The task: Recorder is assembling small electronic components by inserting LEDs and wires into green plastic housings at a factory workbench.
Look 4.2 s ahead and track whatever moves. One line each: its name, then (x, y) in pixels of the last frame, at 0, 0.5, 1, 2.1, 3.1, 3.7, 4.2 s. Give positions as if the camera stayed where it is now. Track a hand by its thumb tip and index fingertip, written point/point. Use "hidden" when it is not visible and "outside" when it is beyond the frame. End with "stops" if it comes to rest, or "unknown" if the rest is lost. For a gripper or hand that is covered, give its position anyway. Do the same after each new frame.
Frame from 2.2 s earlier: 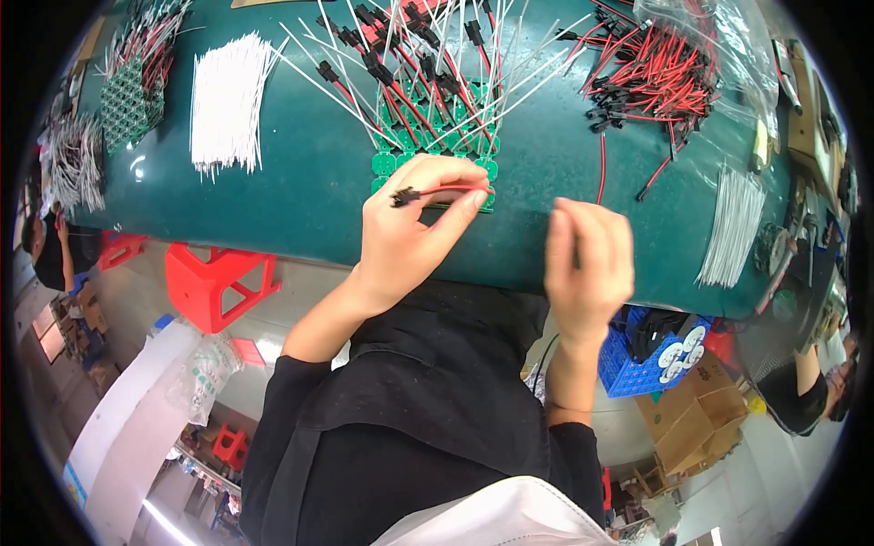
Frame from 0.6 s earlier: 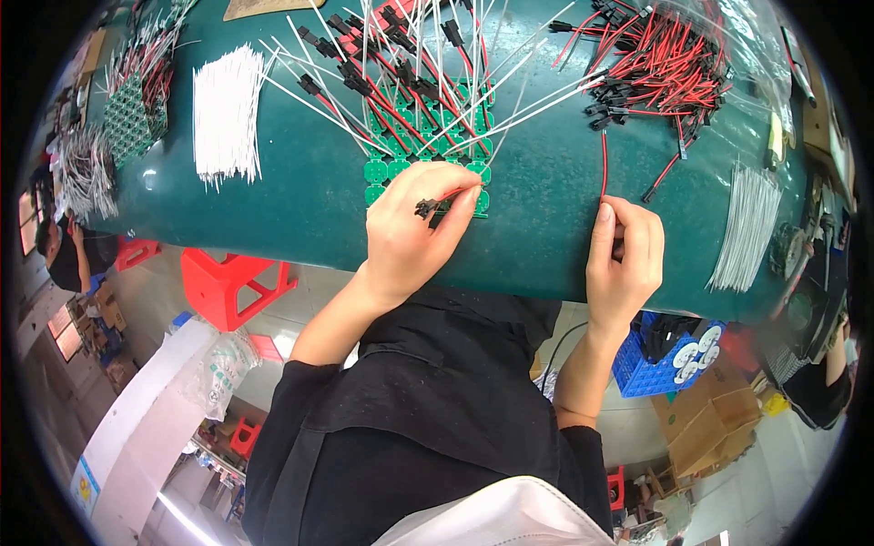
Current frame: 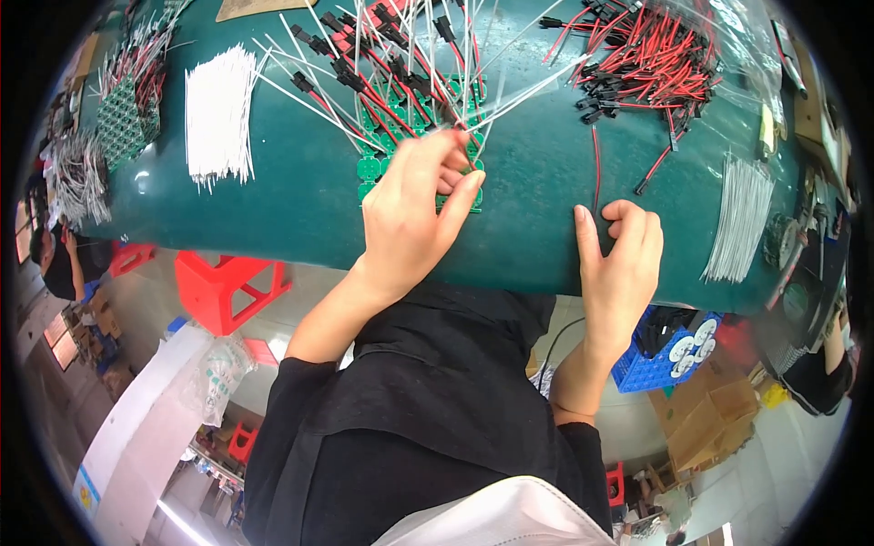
red-black wire with connector: (597, 175) (504, 249) (413, 212) (398, 184) (439, 135) stops
red-black wire with connector: (658, 162) (658, 162) (658, 162) (658, 176) (500, 274) (360, 187) (370, 186)
red-black wire with connector: hidden hidden hidden hidden hidden (595, 154) (618, 237)
left hand: (477, 176)/(466, 158) (476, 247)/(503, 237) (460, 244)/(457, 219) (440, 179)/(432, 169) (478, 235)/(491, 230) (413, 184)/(409, 173) (418, 179)/(410, 172)
right hand: (594, 210)/(612, 215) (503, 292)/(509, 295) (475, 239)/(483, 234) (646, 199)/(650, 205) (510, 292)/(511, 303) (608, 161)/(605, 137) (601, 229)/(610, 218)

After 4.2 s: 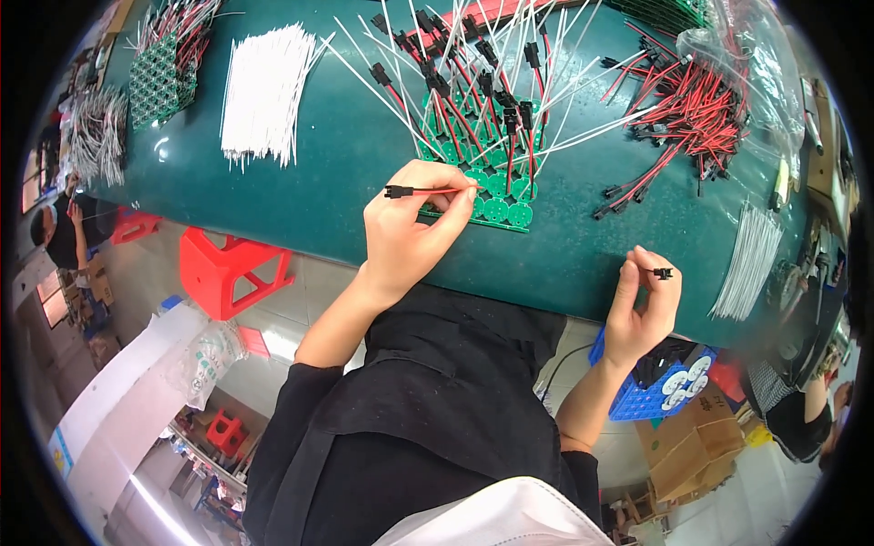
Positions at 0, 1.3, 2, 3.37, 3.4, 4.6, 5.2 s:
red-black wire with connector: (427, 191) (474, 150) stops
red-black wire with connector: (647, 269) (502, 227) (397, 178) (424, 146) stops
red-black wire with connector: hidden hidden hidden (677, 225) (676, 229) (372, 182) (387, 183)
left hand: (467, 190)/(462, 183) (482, 226)/(473, 205) (440, 188)/(434, 180) (458, 207)/(444, 197) (461, 222)/(453, 214) (423, 184)/(417, 171) (429, 183)/(423, 172)
right hand: (627, 260)/(638, 251) (533, 265)/(541, 256) (657, 217)/(653, 168) (665, 278)/(667, 277) (663, 288)/(664, 287) (674, 235)/(678, 228) (672, 223)/(679, 218)

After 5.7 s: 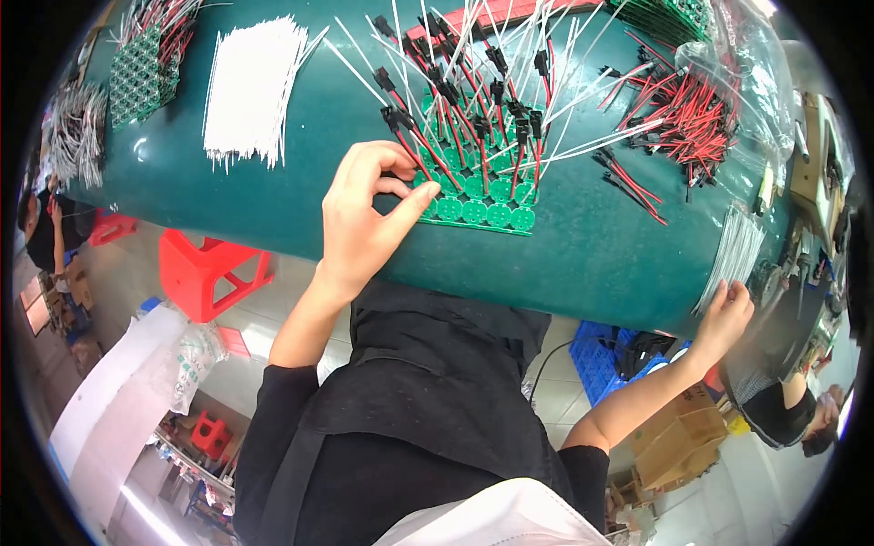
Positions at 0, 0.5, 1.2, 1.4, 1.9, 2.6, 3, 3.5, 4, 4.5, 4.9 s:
small bunch of white wires: hidden hidden (239, 116) (246, 132) (283, 174) (360, 178) (373, 182) (429, 206) (428, 159) (397, 198) (423, 202)
small bunch of grey wires: (731, 266) (733, 275) (760, 299) (724, 302) (653, 269) (527, 209) (524, 209) (520, 203) (553, 207) (528, 200) (566, 211)
left hand: (430, 186)/(410, 165) (317, 138)/(312, 133) (253, 107)/(250, 111) (246, 109)/(250, 112) (339, 174)/(335, 157) (414, 198)/(406, 181) (418, 199)/(409, 182) (423, 200)/(423, 180) (420, 200)/(417, 182) (443, 207)/(435, 192) (445, 201)/(440, 194)
right hand: (728, 282)/(737, 283) (735, 286)/(741, 285) (740, 301)/(740, 285) (706, 293)/(700, 278) (618, 249)/(625, 238) (458, 204)/(463, 194) (457, 205)/(462, 195) (453, 200)/(460, 188) (484, 200)/(501, 188) (474, 202)/(487, 187) (495, 207)/(505, 192)

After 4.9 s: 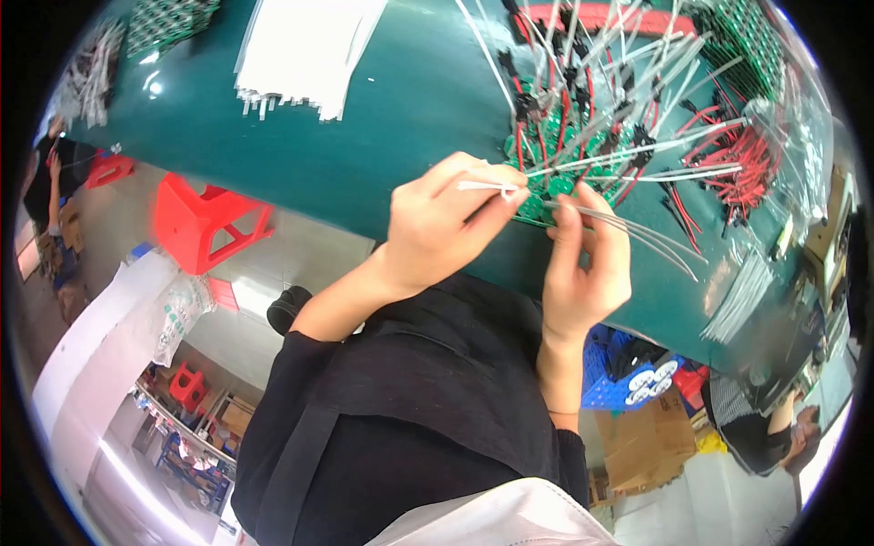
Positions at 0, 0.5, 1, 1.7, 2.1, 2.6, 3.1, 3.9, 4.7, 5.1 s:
small bunch of white wires: (494, 187) (510, 158) (503, 152) (542, 205) (562, 172) (449, 164) (453, 149) (465, 206) (467, 210) (486, 218)
small bunch of grey wires: (628, 227) (637, 210) (633, 215) (631, 220) (610, 204) (650, 258) (648, 242) (653, 244) (654, 242) (649, 231)
left hand: (516, 191)/(516, 183) (519, 188)/(515, 176) (520, 190)/(509, 182) (508, 193)/(526, 164) (517, 191)/(530, 156) (507, 195)/(506, 181) (507, 187)/(503, 174) (533, 202)/(537, 191) (530, 192)/(531, 185) (534, 197)/(542, 187)
right hand: (560, 206)/(575, 194) (580, 195)/(586, 184) (582, 203)/(582, 184) (572, 203)/(590, 202) (565, 200)/(587, 192) (589, 223)/(603, 214) (601, 223)/(609, 213) (594, 220)/(611, 216) (595, 218)/(612, 214) (600, 214)/(614, 207)

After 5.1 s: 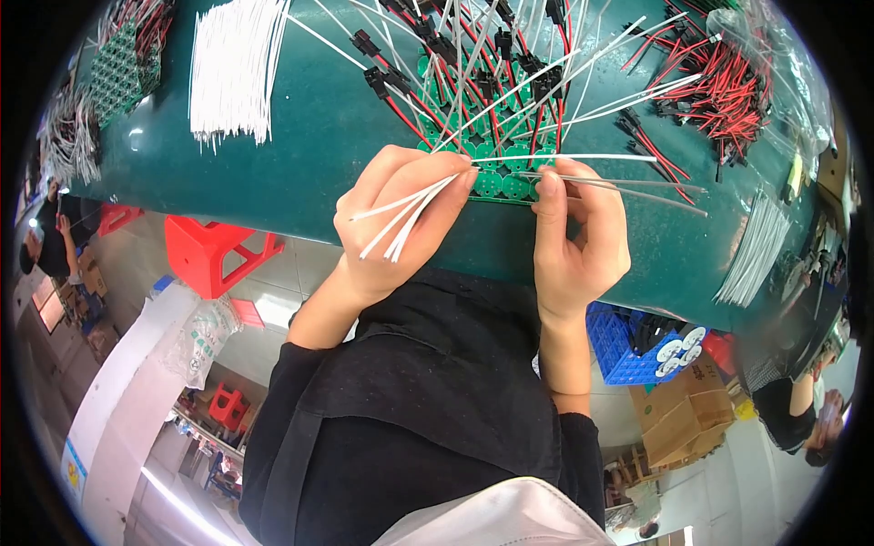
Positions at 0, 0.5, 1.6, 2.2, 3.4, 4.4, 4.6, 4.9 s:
small bunch of white wires: (412, 205) (416, 199) (432, 200) (426, 191) (520, 176) (481, 184) stops
small bunch of grey wires: (612, 184) (613, 185) (605, 179) (637, 191) (645, 192) (571, 132) stops
left hand: (465, 172)/(463, 159) (468, 168)/(466, 158) (492, 176)/(489, 162) (491, 172)/(483, 165) (525, 174)/(525, 157) (524, 193)/(513, 185) stops
right hand: (548, 176)/(562, 164) (548, 177)/(562, 167) (539, 177)/(561, 154) (574, 181)/(590, 174) (578, 188)/(596, 182) (555, 191)/(571, 170) stops

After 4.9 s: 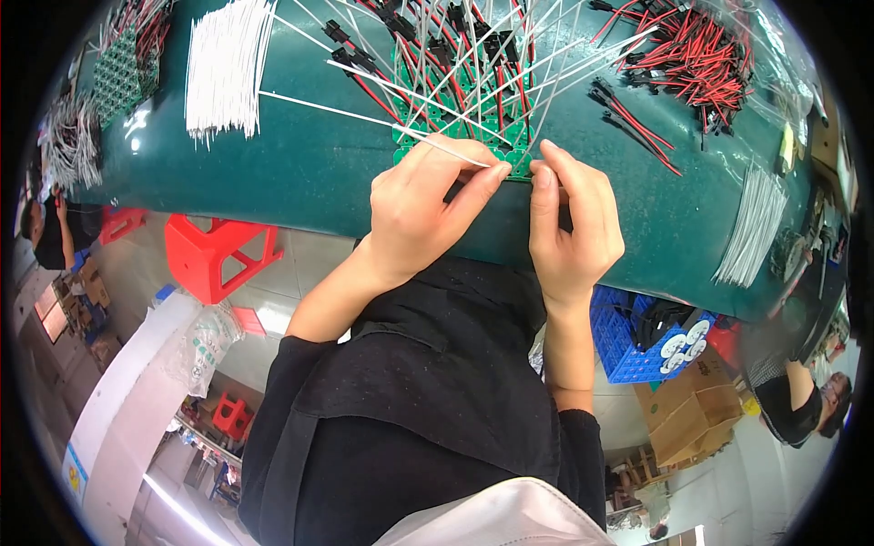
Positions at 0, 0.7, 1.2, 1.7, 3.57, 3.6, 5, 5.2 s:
red-black wire with connector: (642, 142) (638, 141) (464, 208) (458, 184) (499, 116) stops
red-black wire with connector: (630, 121) (630, 121) (630, 121) (630, 121) (455, 198) (457, 197) (426, 174) (428, 173)
red-black wire with connector: (632, 116) (632, 116) (632, 116) (632, 116) (632, 116) (632, 116) (628, 157) (628, 156)
small bunch of white wires: (445, 147) (410, 85) stops
left hand: (500, 168)/(486, 160) (492, 183)/(485, 166) (506, 244)/(512, 216) (492, 183)/(498, 171) (481, 231)/(483, 212) (478, 231)/(479, 212) (461, 168)/(466, 161) (458, 164)/(461, 158)
right hand: (540, 168)/(550, 147) (654, 183)/(661, 185) (514, 236)/(531, 228) (573, 189)/(578, 168) (500, 236)/(517, 227) (497, 235)/(513, 226) (600, 200)/(624, 200) (603, 199)/(623, 198)

